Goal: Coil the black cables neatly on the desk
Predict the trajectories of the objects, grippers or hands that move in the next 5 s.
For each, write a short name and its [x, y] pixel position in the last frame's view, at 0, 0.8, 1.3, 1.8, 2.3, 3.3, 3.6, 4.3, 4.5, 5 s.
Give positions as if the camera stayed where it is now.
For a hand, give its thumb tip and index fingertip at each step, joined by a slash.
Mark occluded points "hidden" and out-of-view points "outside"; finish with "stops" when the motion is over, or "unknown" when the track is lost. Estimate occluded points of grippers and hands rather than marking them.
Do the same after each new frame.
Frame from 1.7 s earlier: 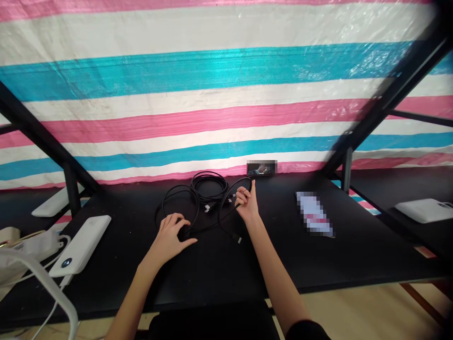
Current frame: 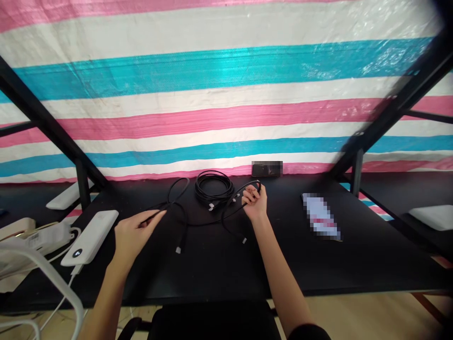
black cable with silver plugs: [198, 213] [197, 207] [199, 207] [198, 207] [187, 202] [200, 208] [203, 208] [200, 213] [202, 215] [214, 214]
left hand: [161, 213]/[159, 214] [178, 216]/[174, 214] [190, 224]/[190, 217] [162, 227]/[161, 227] [95, 215]/[90, 214] [174, 208]/[161, 199] [177, 210]/[162, 202] [177, 205]/[175, 200] [184, 203]/[186, 199] [220, 219]/[213, 203]
right hand: [258, 181]/[258, 194] [256, 181]/[258, 194] [257, 180]/[258, 193] [258, 180]/[258, 194] [259, 180]/[260, 192] [254, 177]/[255, 195] [253, 180]/[257, 198] [253, 177]/[251, 197] [252, 179]/[246, 197] [230, 189]/[229, 202]

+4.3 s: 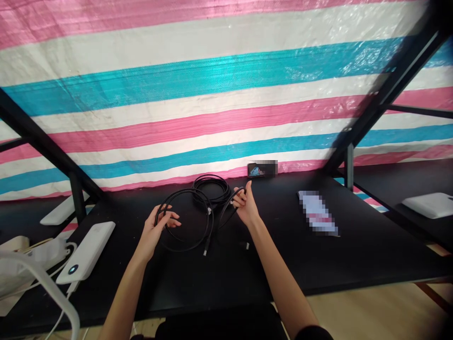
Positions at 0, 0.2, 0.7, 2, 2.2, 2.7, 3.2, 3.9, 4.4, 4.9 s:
black cable with silver plugs: [197, 219] [198, 221] [210, 218] [202, 215] [210, 199] [208, 197] [209, 224] [205, 201] [205, 231] [207, 240]
left hand: [173, 212]/[171, 207] [179, 210]/[181, 205] [216, 224]/[208, 208] [193, 207]/[187, 222] [201, 211]/[202, 217] [197, 216]/[196, 211] [189, 227]/[194, 223] [192, 204]/[191, 214] [193, 220]/[194, 227] [195, 209]/[202, 221]
right hand: [246, 179]/[246, 199] [246, 181]/[242, 200] [225, 192]/[224, 205] [225, 194]/[228, 200] [236, 187]/[238, 197] [225, 191]/[233, 199] [212, 203]/[215, 196] [226, 188]/[227, 202] [202, 217]/[204, 200] [204, 212]/[207, 215]

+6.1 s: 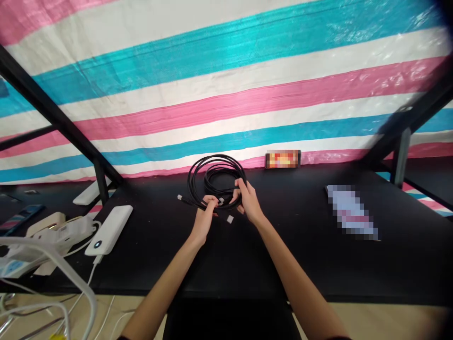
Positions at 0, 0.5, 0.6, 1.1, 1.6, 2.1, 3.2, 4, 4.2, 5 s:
black cable with silver plugs: [216, 183] [213, 172] [212, 173] [215, 175] [216, 174] [225, 171] [217, 184] [212, 207] [213, 207] [217, 214]
left hand: [217, 200]/[219, 203] [220, 188]/[226, 194] [219, 190]/[221, 193] [219, 191]/[218, 192] [221, 193]/[220, 192] [223, 195]/[228, 199] [203, 196]/[202, 187] [199, 193]/[196, 192] [195, 193]/[199, 192] [201, 195]/[206, 189]
right hand: [238, 178]/[234, 185] [227, 186]/[229, 185] [224, 188]/[226, 187] [227, 189]/[228, 182] [227, 186]/[229, 182] [237, 182]/[240, 179] [230, 187]/[232, 178] [225, 205]/[221, 198] [225, 203]/[222, 197] [223, 198]/[225, 181]

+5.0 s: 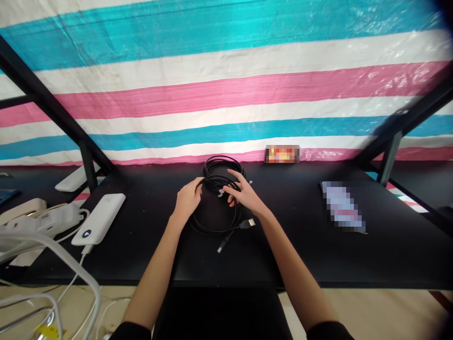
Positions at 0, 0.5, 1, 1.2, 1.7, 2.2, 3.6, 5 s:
black cable with silver plugs: [217, 205] [221, 210] [220, 212] [220, 212] [222, 213] [224, 198] [226, 175] [225, 198]
left hand: [201, 185]/[206, 179] [215, 183]/[214, 185] [208, 179]/[205, 192] [209, 180]/[207, 192] [212, 179]/[210, 193] [212, 189]/[224, 189] [214, 178]/[205, 170] unknown
right hand: [224, 188]/[226, 172] [223, 184]/[228, 195] [228, 179]/[219, 179] [228, 179]/[219, 178] [225, 182]/[221, 182] [246, 169]/[239, 170] [245, 180]/[243, 166] [241, 172]/[237, 174]

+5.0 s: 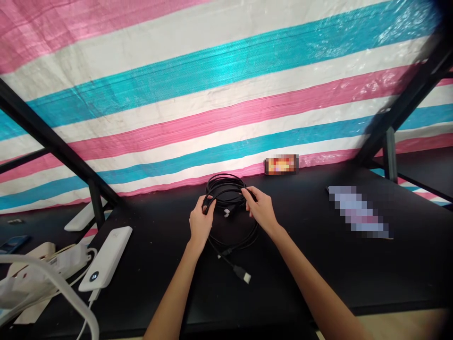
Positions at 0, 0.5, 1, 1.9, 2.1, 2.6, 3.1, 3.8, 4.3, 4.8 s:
black cable with silver plugs: [231, 219] [233, 222] [225, 212] [209, 200] [211, 200] [226, 183] [227, 187] [227, 190] [227, 188] [227, 183]
right hand: [242, 190]/[240, 192] [242, 193]/[236, 190] [233, 196]/[233, 196] [222, 208]/[223, 207] [224, 207]/[229, 213] [235, 192]/[237, 203] [233, 196]/[230, 198] [250, 188]/[251, 195] [248, 193]/[251, 185] [244, 189]/[242, 180]

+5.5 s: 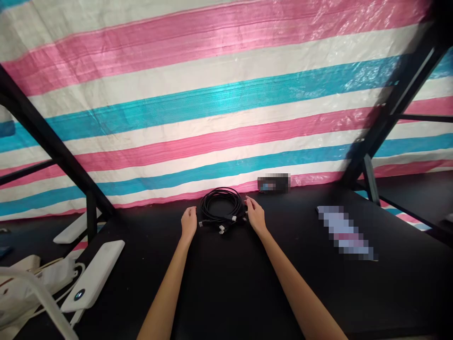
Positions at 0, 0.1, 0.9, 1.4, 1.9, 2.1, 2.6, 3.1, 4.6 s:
left hand: [193, 207]/[197, 206] [193, 208]/[198, 209] [196, 209]/[201, 211] [197, 211]/[201, 211] [198, 213]/[201, 211] [198, 213]/[201, 211] [198, 213]/[201, 211] [199, 212]/[199, 207] [224, 228]/[221, 221]

